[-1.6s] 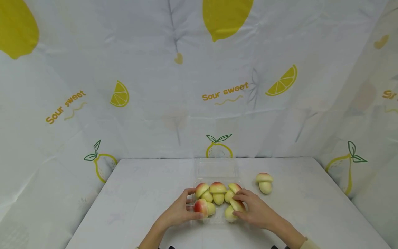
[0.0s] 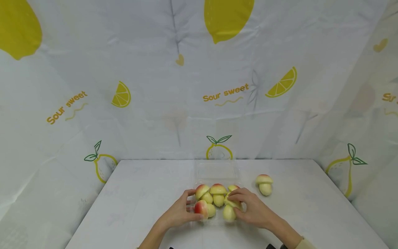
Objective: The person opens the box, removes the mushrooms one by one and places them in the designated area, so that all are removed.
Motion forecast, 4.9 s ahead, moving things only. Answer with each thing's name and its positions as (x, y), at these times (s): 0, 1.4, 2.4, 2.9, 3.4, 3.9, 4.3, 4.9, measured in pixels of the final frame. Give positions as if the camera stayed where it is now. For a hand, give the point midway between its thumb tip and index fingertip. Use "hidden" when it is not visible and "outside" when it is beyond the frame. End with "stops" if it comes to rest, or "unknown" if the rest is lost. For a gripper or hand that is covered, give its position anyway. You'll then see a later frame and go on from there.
yellow toy mushroom with red-tipped cap: (231, 208) (237, 203) (253, 195) (263, 186) (275, 181) (282, 180) (283, 184) (281, 188)
right hand: (237, 206) (243, 198) (260, 191) (272, 182) (283, 177) (290, 176) (289, 180) (288, 183)

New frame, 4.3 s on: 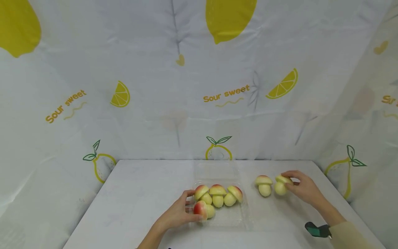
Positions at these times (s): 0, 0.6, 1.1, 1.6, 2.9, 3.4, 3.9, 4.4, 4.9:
right hand: (289, 181) (287, 184) (289, 182) (281, 181) (246, 190) (234, 195) (223, 202) (214, 205) (207, 209)

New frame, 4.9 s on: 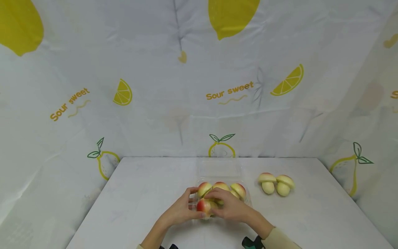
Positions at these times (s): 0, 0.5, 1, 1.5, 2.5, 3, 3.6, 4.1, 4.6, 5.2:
yellow toy mushroom with red-tipped cap: (206, 207) (206, 208) (206, 207) (209, 205) (223, 199) (234, 197) (248, 195) (263, 191) (279, 189) (295, 185)
right hand: (211, 206) (207, 209) (207, 209) (210, 206) (225, 198) (236, 195) (249, 193) (265, 190) (282, 187) (299, 181)

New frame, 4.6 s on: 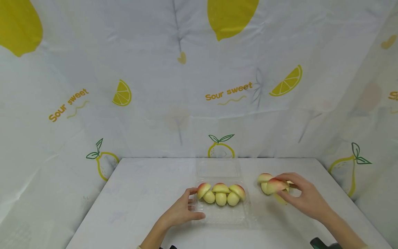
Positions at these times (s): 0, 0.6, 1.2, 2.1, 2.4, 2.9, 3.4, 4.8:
yellow toy mushroom with red-tipped cap: (279, 190) (294, 185) (304, 184) (305, 188) (304, 190) stops
right hand: (281, 187) (298, 182) (309, 178) (310, 181) (310, 182) (312, 184) (313, 183) (278, 176)

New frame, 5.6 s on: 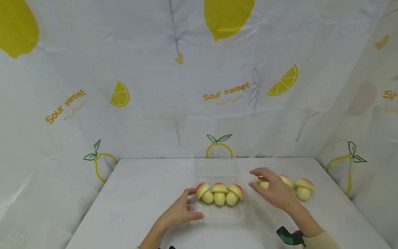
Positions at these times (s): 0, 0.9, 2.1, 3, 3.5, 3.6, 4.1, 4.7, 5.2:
yellow toy mushroom with red-tipped cap: (234, 194) (234, 194) (234, 195) (237, 191) (248, 191) (251, 191) (265, 195) (282, 198) (294, 199)
right hand: (254, 180) (240, 188) (238, 192) (243, 186) (254, 185) (256, 186) (272, 189) (289, 191) (300, 193)

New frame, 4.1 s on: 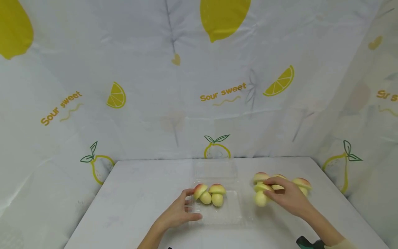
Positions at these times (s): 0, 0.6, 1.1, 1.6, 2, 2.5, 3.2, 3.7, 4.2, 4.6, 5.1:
yellow toy mushroom with red-tipped cap: (262, 194) (279, 197) (291, 198) (297, 201) (299, 205) (300, 206) stops
right hand: (269, 188) (286, 191) (297, 192) (304, 196) (304, 200) (305, 201) (303, 197) (288, 193) (272, 187) (258, 185) (244, 184)

